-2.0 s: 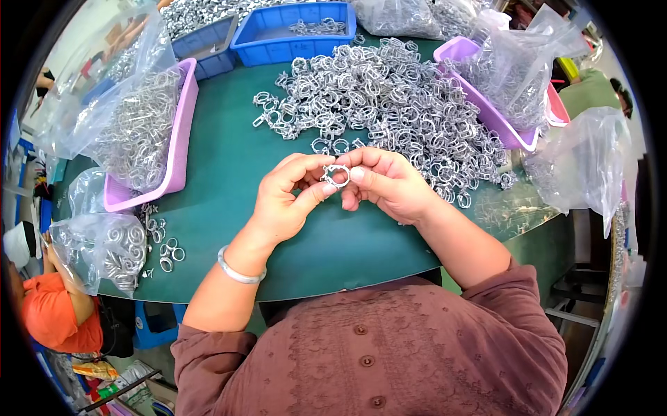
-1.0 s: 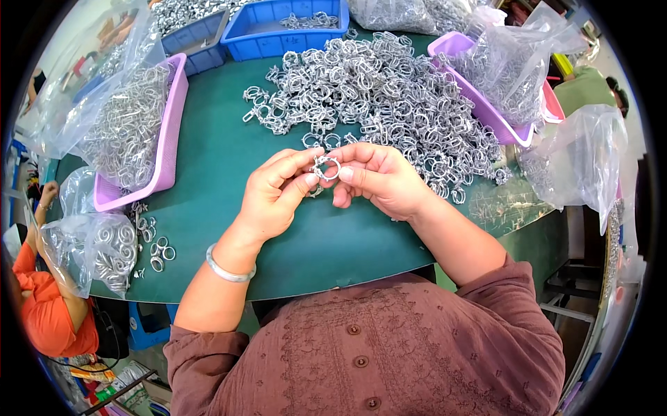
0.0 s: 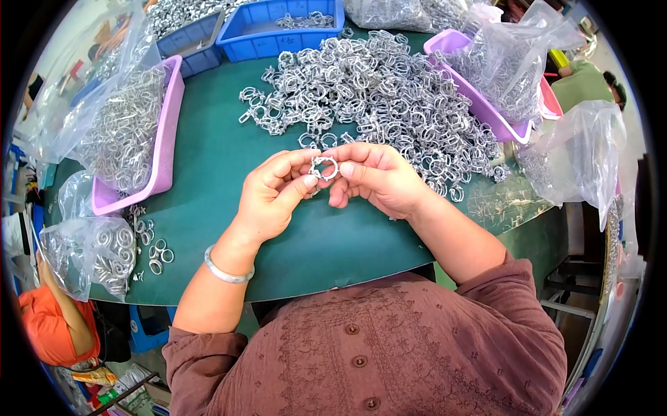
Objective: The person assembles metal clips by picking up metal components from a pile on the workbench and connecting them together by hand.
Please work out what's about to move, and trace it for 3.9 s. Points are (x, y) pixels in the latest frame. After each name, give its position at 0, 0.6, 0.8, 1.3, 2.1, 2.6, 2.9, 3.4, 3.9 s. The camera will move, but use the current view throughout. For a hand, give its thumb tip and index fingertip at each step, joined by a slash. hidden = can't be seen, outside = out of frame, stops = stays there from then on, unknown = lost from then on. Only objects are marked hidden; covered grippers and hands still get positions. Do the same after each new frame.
silver metal ring clip: (324, 167) (324, 168) (326, 168) (325, 174) (324, 171) (323, 173) (310, 161) (270, 173) (287, 184)
silver metal ring clip: (312, 191) (312, 191) (312, 191) (312, 191) (312, 191) (312, 191) (312, 191) (316, 193) (331, 162)
left hand: (312, 179)/(318, 152) (311, 181)/(317, 152) (311, 181)/(318, 149) (313, 185)/(312, 143) (312, 182)/(317, 156) (314, 183)/(320, 163) (300, 169)/(310, 152) (266, 155)/(279, 134) (320, 183)/(320, 158)
right hand: (343, 166)/(323, 163) (339, 168)/(328, 168) (339, 175)/(329, 167) (340, 181)/(329, 142) (341, 178)/(334, 140) (339, 180)/(334, 141) (343, 168)/(336, 136) (333, 198)/(322, 192) (340, 172)/(331, 166)

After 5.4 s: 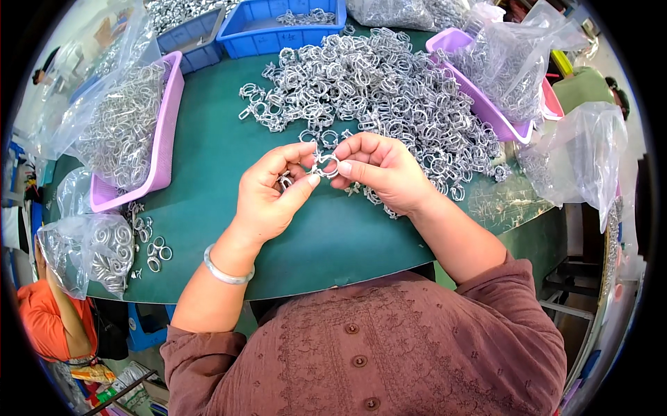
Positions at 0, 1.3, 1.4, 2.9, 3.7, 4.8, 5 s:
silver metal ring clip: (326, 165) (326, 163) (326, 163) (326, 166) (281, 149) hidden hidden
left hand: (315, 180)/(313, 148) (310, 172)/(314, 154) (310, 172)/(314, 154) (315, 180)/(316, 156) (285, 158)/(299, 139) (321, 178)/(326, 168) (317, 176)/(317, 167)
right hand: (343, 164)/(336, 156) (344, 157)/(330, 162) (345, 157)/(330, 161) (343, 173)/(338, 139) (351, 156)/(345, 135) (344, 166)/(339, 153) (340, 169)/(332, 155)

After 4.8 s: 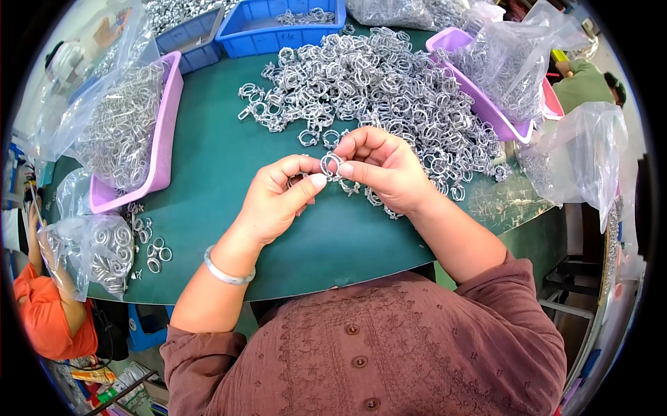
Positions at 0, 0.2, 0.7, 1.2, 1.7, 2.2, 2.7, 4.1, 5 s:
silver metal ring clip: (295, 180) (289, 177) hidden hidden hidden hidden hidden (266, 191) (262, 176)
silver metal ring clip: (331, 166) (329, 165) (320, 215) (322, 187) (321, 159) (323, 169) (324, 165) (593, 121) (507, 152)
left hand: (320, 178)/(326, 168) (317, 176)/(316, 167) (293, 157)/(298, 147) (306, 167)/(308, 167) (309, 166)/(315, 166) (302, 158)/(311, 163) (302, 163)/(312, 156) (269, 171)/(275, 136) (265, 153)/(283, 144)
right hand: (343, 166)/(339, 153) (339, 169)/(331, 155) (336, 217)/(323, 196) (335, 203)/(326, 178) (331, 184)/(338, 156) (338, 172)/(330, 151) (341, 167)/(332, 148) (584, 127)/(596, 115) (510, 183)/(516, 160)

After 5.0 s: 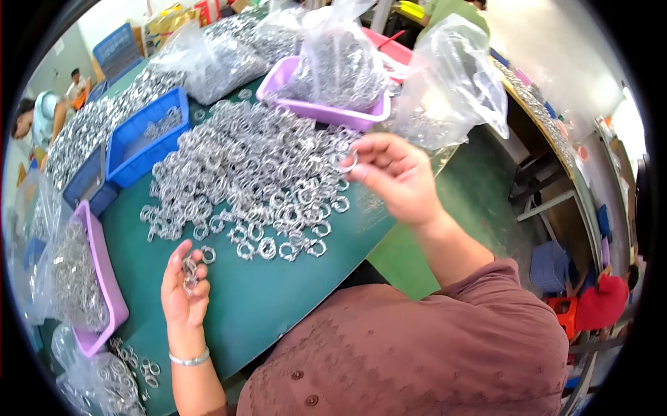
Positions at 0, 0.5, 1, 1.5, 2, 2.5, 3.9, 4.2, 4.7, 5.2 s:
silver metal ring clip: (190, 282) (200, 293) (202, 292) (200, 293) (208, 290) (208, 298) hidden hidden hidden hidden
silver metal ring clip: (189, 267) (200, 274) (202, 275) (200, 275) (207, 273) (206, 280) (204, 271) stops
silver metal ring clip: (346, 160) (305, 222) (311, 218) (366, 163) hidden hidden hidden hidden hidden hidden
left hand: (182, 264)/(192, 249) (190, 261)/(199, 248) (191, 260)/(201, 248) (189, 261)/(199, 249) (196, 259)/(206, 248) (198, 261)/(208, 255) (220, 267)/(211, 244) (219, 266)/(211, 243) (219, 266)/(210, 242) (212, 263)/(215, 262)
right hand: (369, 182)/(364, 158) (317, 232)/(309, 212) (324, 223)/(315, 205) (377, 164)/(376, 142) (474, 65)/(480, 51) (285, 167)/(285, 161) (227, 242)/(224, 242) (228, 232)/(223, 242) (227, 246)/(223, 246) (230, 251)/(222, 245)

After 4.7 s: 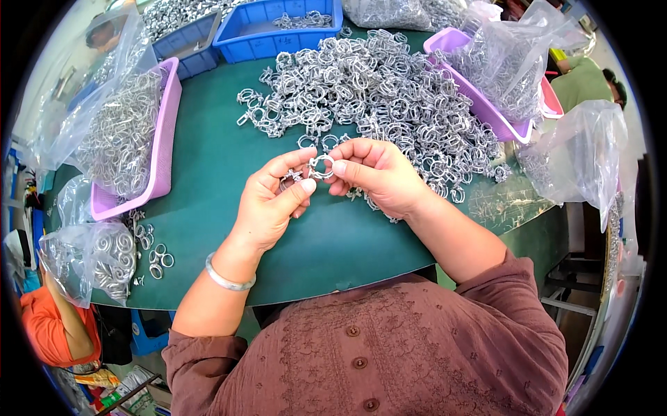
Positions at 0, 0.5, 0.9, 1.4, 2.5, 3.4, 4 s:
silver metal ring clip: hidden hidden hidden hidden (274, 199) (290, 221) (287, 217)
silver metal ring clip: (322, 166) (319, 168) (322, 166) (322, 168) (278, 171) (300, 203) (295, 199)
left hand: (312, 182)/(313, 152) (306, 175)/(308, 175) (315, 181)/(312, 170) (312, 179)/(313, 162) (260, 151)/(283, 147) (311, 173)/(322, 179) (301, 166)/(317, 169)
right hand: (336, 165)/(328, 164) (334, 172)/(326, 162) (336, 173)/(323, 150) (338, 175)/(328, 142) (347, 167)/(350, 160) (337, 163)/(325, 153) (333, 176)/(325, 160)

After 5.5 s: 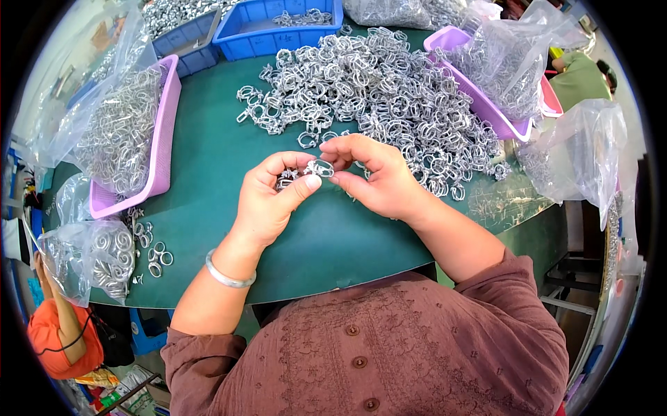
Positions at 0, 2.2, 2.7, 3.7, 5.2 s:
silver metal ring clip: (302, 170) (302, 170) (302, 170) (318, 170) (317, 170)
left hand: (316, 178)/(313, 162) (67, 82)/(61, 81) (307, 178)/(293, 155) (314, 183)/(312, 152) (317, 181)/(311, 159)

